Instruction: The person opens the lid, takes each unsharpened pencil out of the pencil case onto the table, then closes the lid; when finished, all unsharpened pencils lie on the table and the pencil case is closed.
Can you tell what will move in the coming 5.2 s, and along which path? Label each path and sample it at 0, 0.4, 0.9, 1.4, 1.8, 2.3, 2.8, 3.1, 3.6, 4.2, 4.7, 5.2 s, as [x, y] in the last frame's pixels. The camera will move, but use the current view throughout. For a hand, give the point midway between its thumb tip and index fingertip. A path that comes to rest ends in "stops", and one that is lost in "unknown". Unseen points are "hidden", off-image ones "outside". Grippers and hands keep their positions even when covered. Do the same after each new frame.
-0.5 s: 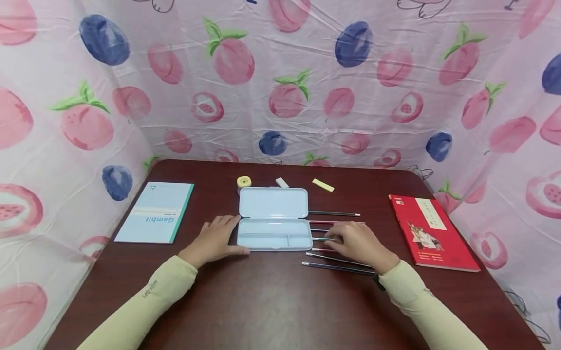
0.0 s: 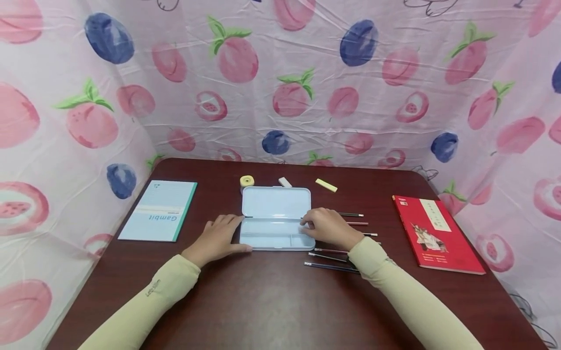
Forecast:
red unsharpened pencil with white eraser: hidden hidden [277, 232] [279, 230] [282, 230] [282, 229] [298, 231] [313, 249] [326, 263] [336, 270] [342, 274] [349, 278]
right hand: [306, 229] [304, 232] [303, 231] [306, 227] [308, 228] [312, 227] [331, 236] [348, 254] [364, 268] [373, 276] [379, 280] [384, 288]

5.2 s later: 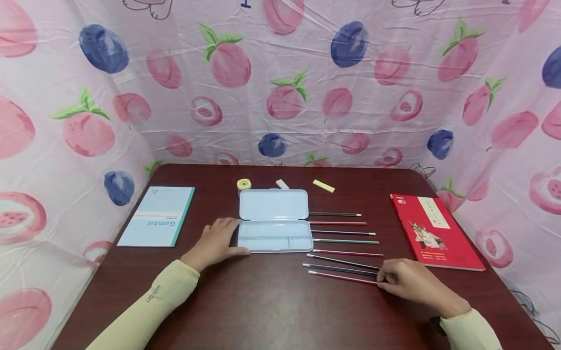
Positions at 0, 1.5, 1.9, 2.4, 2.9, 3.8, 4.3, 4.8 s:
right hand: [383, 287] [346, 224] [322, 190] [306, 185] [306, 188] [307, 230] [301, 232] unknown

